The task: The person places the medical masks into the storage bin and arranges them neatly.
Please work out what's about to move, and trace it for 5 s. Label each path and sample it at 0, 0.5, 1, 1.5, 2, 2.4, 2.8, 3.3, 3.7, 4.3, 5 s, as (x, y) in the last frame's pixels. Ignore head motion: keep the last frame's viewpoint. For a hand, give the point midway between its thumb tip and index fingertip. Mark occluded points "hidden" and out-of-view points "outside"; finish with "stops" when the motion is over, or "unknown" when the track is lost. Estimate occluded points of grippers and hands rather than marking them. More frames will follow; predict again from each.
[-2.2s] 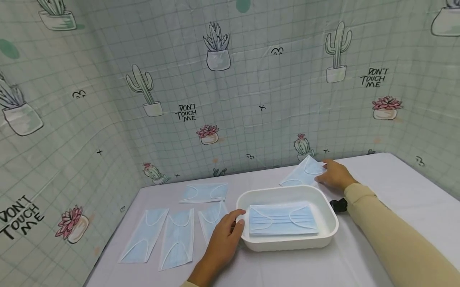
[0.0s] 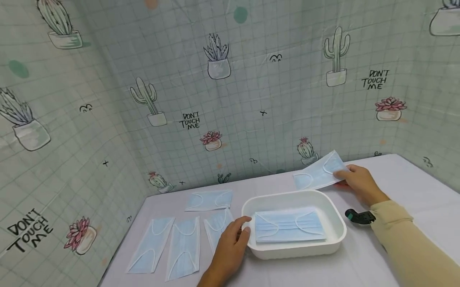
light blue medical mask: (321, 173) (324, 177) (328, 176) (328, 169) (314, 170) (313, 174) (308, 177) (300, 186) (298, 197) (289, 202) (280, 207)
right hand: (335, 173) (341, 174) (349, 172) (349, 166) (336, 166) (335, 169) (327, 173) (320, 173) (312, 180) (305, 185) (293, 191)

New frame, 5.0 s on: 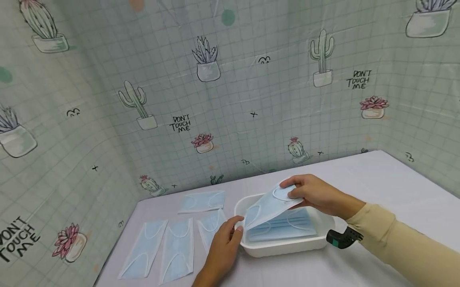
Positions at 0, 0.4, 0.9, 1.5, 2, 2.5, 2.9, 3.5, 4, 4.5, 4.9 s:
light blue medical mask: (272, 206) (278, 213) (277, 215) (278, 217) stops
right hand: (284, 190) (286, 198) (294, 203) (289, 204) (291, 206) (291, 205) (293, 205) stops

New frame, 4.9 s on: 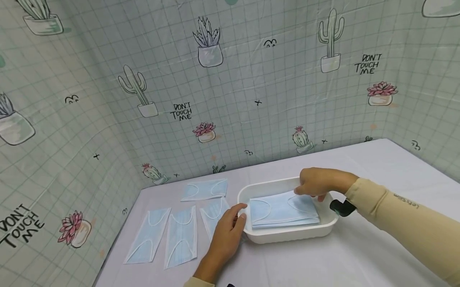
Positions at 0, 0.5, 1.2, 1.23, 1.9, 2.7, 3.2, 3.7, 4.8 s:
left hand: (247, 208) (249, 209) (249, 210) (249, 210) (249, 209) (249, 209) (242, 203) (234, 208) (208, 210)
right hand: (300, 193) (300, 186) (310, 172) (311, 172) (327, 176) (322, 186) stops

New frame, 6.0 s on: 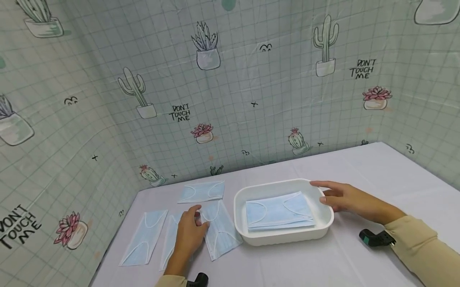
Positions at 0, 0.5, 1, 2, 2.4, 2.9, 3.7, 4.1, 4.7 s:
light blue medical mask: (219, 229) (216, 226) (215, 220) (202, 208) (212, 203) (218, 204) (218, 209) (218, 210) (222, 208)
left hand: (206, 213) (203, 208) (203, 205) (190, 205) (198, 203) (203, 205) (194, 201) (197, 203) (202, 204)

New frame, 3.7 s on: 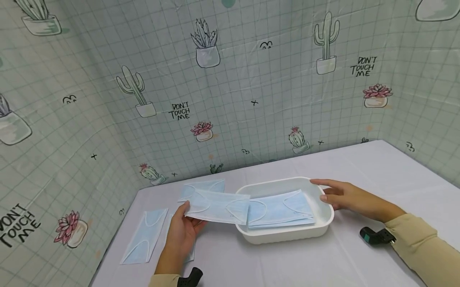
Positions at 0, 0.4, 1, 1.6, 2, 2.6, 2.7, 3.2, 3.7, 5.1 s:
light blue medical mask: (218, 207) (218, 209) (222, 207) (228, 208) (231, 199) (242, 195) (244, 195) (254, 192) (270, 195) (277, 199)
left hand: (194, 200) (198, 202) (203, 203) (210, 203) (214, 197) (226, 193) (229, 192) (239, 189) (253, 188) (260, 189)

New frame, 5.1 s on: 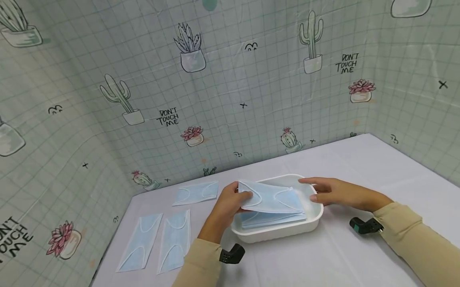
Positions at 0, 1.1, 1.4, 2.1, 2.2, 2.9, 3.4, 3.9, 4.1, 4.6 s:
left hand: (252, 189) (252, 187) (251, 186) (251, 190) (250, 191) (247, 194) (249, 190) (250, 184) (249, 183) (238, 184)

